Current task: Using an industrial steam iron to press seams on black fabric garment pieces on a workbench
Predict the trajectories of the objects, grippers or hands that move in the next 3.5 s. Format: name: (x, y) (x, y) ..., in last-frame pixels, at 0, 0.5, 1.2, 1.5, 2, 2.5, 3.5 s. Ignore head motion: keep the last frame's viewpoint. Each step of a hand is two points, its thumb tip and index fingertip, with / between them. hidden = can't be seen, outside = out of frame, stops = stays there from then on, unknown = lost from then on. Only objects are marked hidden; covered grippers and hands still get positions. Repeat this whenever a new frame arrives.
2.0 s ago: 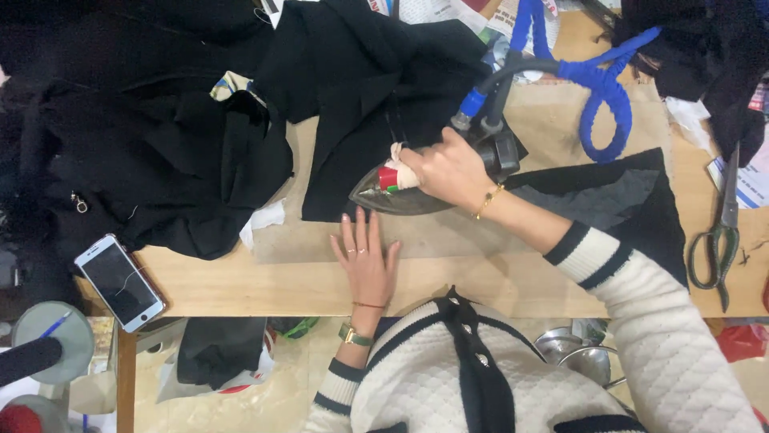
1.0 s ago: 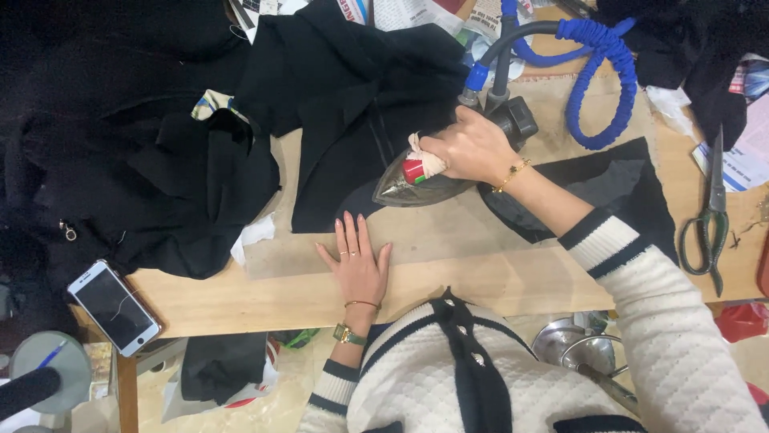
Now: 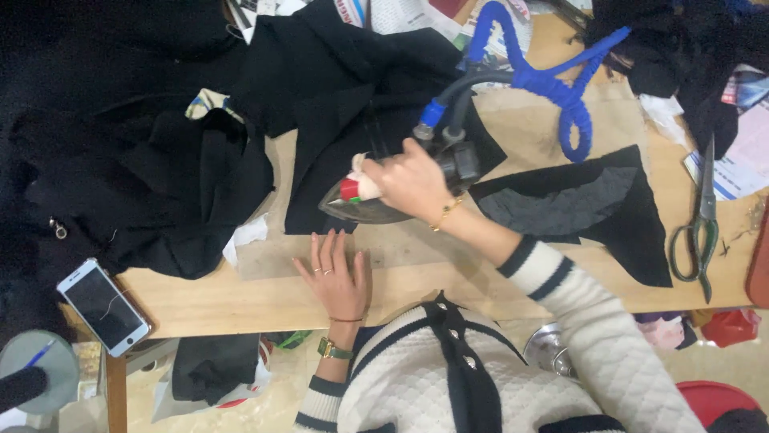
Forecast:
steam iron with blue hose: (399, 190) (380, 204) (380, 203) (379, 201) (379, 201) (390, 195) (433, 172)
left hand: (362, 252)/(344, 233) (376, 259)/(373, 252) (379, 263)/(377, 256) (378, 261)/(376, 256) (375, 263)/(374, 256) (371, 259)/(358, 243) (375, 239)/(350, 211)
right hand: (378, 184)/(369, 171) (359, 198)/(345, 186) (360, 201)/(347, 188) (358, 202)/(346, 187) (356, 200)/(346, 188) (370, 191)/(360, 181) (413, 165)/(409, 157)

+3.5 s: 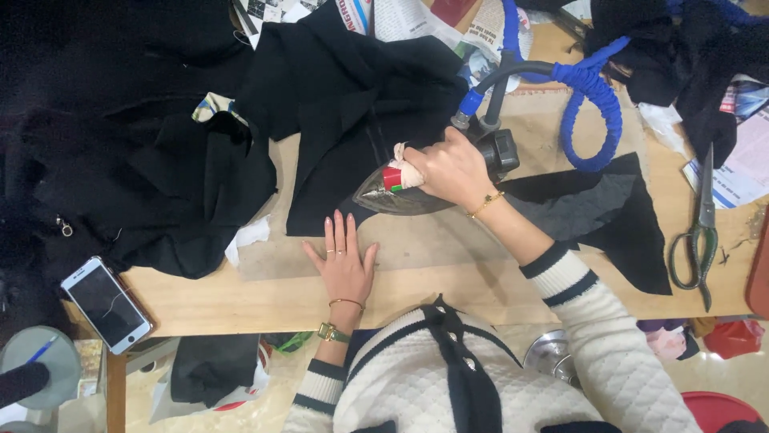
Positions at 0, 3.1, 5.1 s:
steam iron with blue hose: (435, 178) (443, 182) (407, 188)
right hand: (415, 171)/(411, 163) (421, 169)/(408, 156) (380, 184)/(363, 177)

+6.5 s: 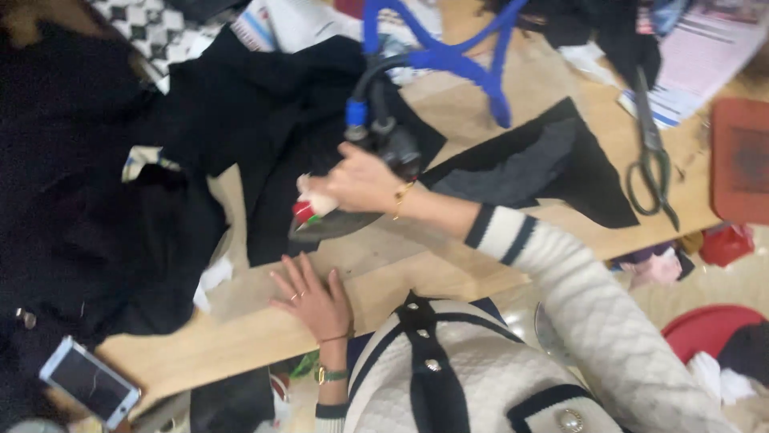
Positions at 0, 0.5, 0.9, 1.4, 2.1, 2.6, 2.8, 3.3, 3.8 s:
steam iron with blue hose: (351, 195) (386, 166) (387, 163) (387, 162) (496, 145) (527, 172) (522, 174) stops
left hand: (335, 271)/(303, 254) (342, 255)/(312, 236) (342, 254)/(313, 233) (342, 255)/(314, 233) (342, 254)/(316, 232) (343, 254)/(317, 232) (343, 254)/(317, 232) (433, 233)/(423, 207) (442, 219)/(429, 193)
right hand: (334, 192)/(321, 188) (367, 163)/(355, 158) (364, 163)/(357, 156) (367, 158)/(357, 149) (479, 134)/(470, 122) (522, 156)/(523, 157) (513, 160)/(512, 160) stops

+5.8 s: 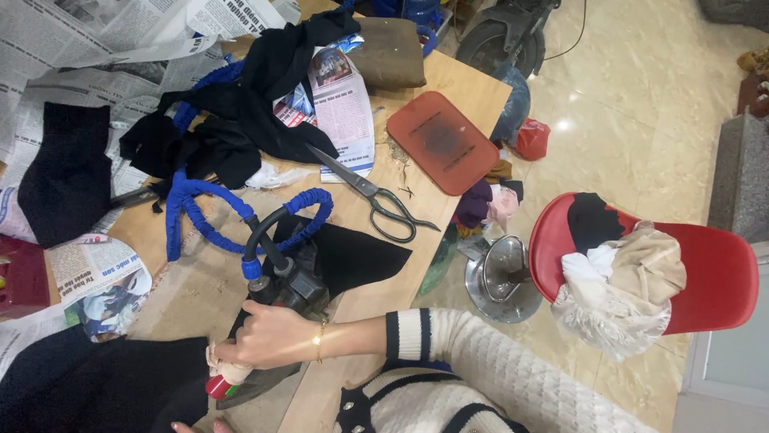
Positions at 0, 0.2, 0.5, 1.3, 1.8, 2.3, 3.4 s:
steam iron with blue hose: (272, 334) (271, 329) (267, 334) (262, 352) (258, 356) (258, 354) (265, 347)
right hand: (235, 342)/(229, 343) (237, 341)/(220, 341) (244, 345)/(235, 350) (247, 357)/(235, 352) (240, 362)/(232, 356) (239, 360)/(234, 356) (236, 356)/(220, 348)

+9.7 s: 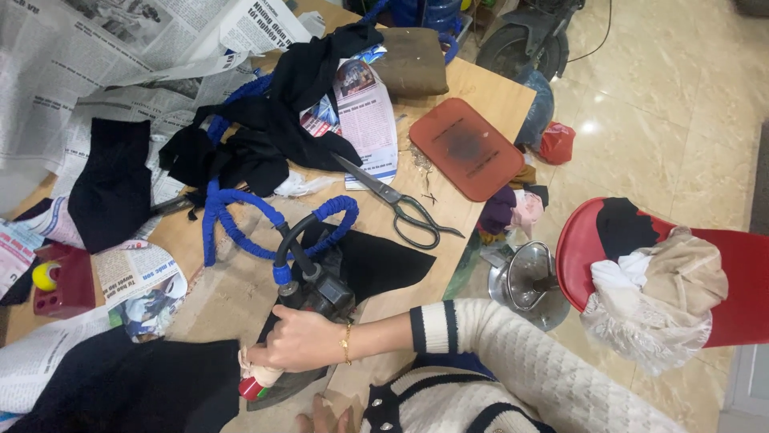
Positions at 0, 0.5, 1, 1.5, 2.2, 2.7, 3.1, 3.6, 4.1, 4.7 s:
steam iron with blue hose: (300, 339) (298, 337) (301, 338) (298, 339) (300, 337) (305, 340) (311, 339) (361, 320) (384, 176) (374, 184)
left hand: (342, 404)/(318, 397) (346, 407)/(318, 396) (346, 396)/(315, 391) (343, 409)/(319, 394) (349, 412)/(321, 399) (346, 416)/(317, 408) (342, 421)/(313, 405) (300, 405)/(274, 394) (327, 382)/(291, 363) (388, 315)/(370, 288)
right hand: (265, 359)/(263, 350) (268, 361)/(256, 348) (269, 358)/(258, 351) (281, 381)/(257, 356) (280, 366)/(258, 358) (301, 358)/(270, 350) (306, 360)/(285, 346) (358, 337)/(346, 322) (387, 187)/(383, 190) (371, 202)/(362, 189)

